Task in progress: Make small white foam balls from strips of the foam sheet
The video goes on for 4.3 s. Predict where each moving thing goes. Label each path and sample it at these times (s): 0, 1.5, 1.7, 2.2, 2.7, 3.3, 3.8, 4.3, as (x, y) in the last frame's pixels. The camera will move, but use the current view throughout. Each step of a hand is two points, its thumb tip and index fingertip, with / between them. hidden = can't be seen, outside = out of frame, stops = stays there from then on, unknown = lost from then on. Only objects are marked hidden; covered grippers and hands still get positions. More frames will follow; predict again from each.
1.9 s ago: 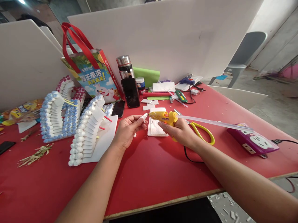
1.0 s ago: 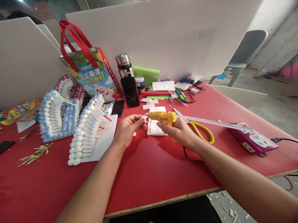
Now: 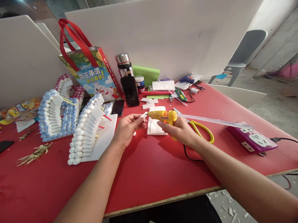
yellow hot glue gun: (166, 116) (171, 112) (181, 108) (206, 109) (206, 110) stops
left hand: (145, 117)/(144, 118) (143, 116)/(143, 117) (144, 117)/(145, 117) (146, 118)/(148, 117) (145, 118)/(148, 117) (145, 118)/(146, 116) (149, 120)/(146, 119) (151, 122)/(148, 120)
right hand: (159, 122)/(168, 130) (162, 117)/(170, 127) (174, 111)/(181, 121) (197, 111)/(208, 120) (205, 121)/(209, 123) (163, 117)/(155, 111) (155, 121)/(148, 117) (156, 121)/(149, 119)

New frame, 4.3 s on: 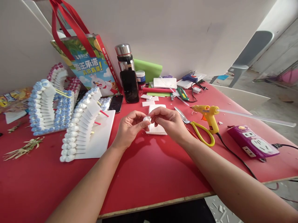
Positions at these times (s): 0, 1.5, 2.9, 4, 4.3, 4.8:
left hand: (151, 121)/(147, 119) (151, 123)/(144, 121) (148, 119)/(143, 118) (148, 118)/(146, 117) (144, 115)/(144, 118) (146, 116)/(144, 117)
right hand: (156, 120)/(149, 118) (158, 125)/(144, 123) (159, 121)/(147, 116) (154, 124)/(143, 116) (153, 122)/(148, 116) (150, 123)/(148, 121)

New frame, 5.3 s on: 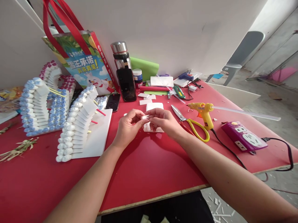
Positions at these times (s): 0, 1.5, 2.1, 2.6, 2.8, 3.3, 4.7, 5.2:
yellow hot glue gun: (204, 110) (204, 110) (204, 110) (204, 110) (204, 110) (204, 110) hidden (170, 113)
small white foam piece: (145, 117) (146, 117) (147, 116) (147, 116) (147, 116) (147, 117) (143, 115) (140, 113)
left hand: (148, 119)/(144, 118) (151, 120)/(147, 117) (150, 118)/(149, 115) (147, 117)/(150, 113) (147, 117)/(150, 113) (147, 118)/(149, 113) (142, 115)/(145, 113) (139, 113)/(140, 111)
right hand: (148, 120)/(147, 116) (152, 108)/(149, 115) (146, 116)/(151, 118) (149, 114)/(150, 117) stops

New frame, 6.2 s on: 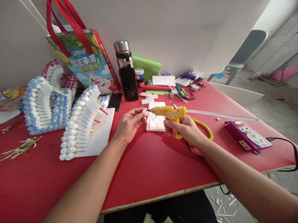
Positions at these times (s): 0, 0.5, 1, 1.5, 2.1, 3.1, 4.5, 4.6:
yellow hot glue gun: (171, 113) (171, 113) (172, 114) (172, 114) (171, 114) (172, 113) (211, 108) (211, 108)
right hand: (165, 121)/(169, 130) (165, 121)/(170, 131) (165, 121)/(172, 132) (165, 121)/(174, 133) (164, 123)/(174, 134) (166, 121)/(174, 132) (212, 131)/(219, 121) (214, 136)/(216, 126)

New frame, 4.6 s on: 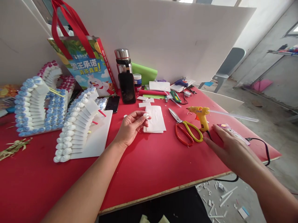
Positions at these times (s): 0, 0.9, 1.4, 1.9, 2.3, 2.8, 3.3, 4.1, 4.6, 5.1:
right hand: (204, 137)/(205, 128) (153, 116)/(152, 115) (153, 117)/(153, 118) (153, 118)/(153, 119) (154, 118)/(153, 119) (155, 118)/(150, 118) stops

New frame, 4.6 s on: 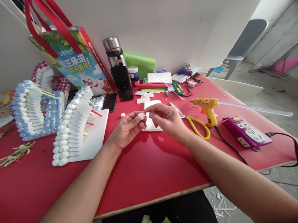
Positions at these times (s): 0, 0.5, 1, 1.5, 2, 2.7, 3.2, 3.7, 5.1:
left hand: (142, 117)/(145, 116) (142, 117)/(146, 114) (142, 116)/(146, 117) (142, 117)/(147, 118) (144, 117)/(148, 121) (144, 116)/(145, 114) (142, 115)/(143, 112) (148, 120)/(149, 115) (144, 118)/(146, 112)
right hand: (152, 116)/(146, 113) (151, 117)/(145, 115) (151, 118)/(144, 116) (152, 117)/(144, 117) (152, 118)/(144, 117) (151, 112)/(151, 109) (152, 108)/(157, 115) (150, 109)/(151, 113) (152, 109)/(155, 113)

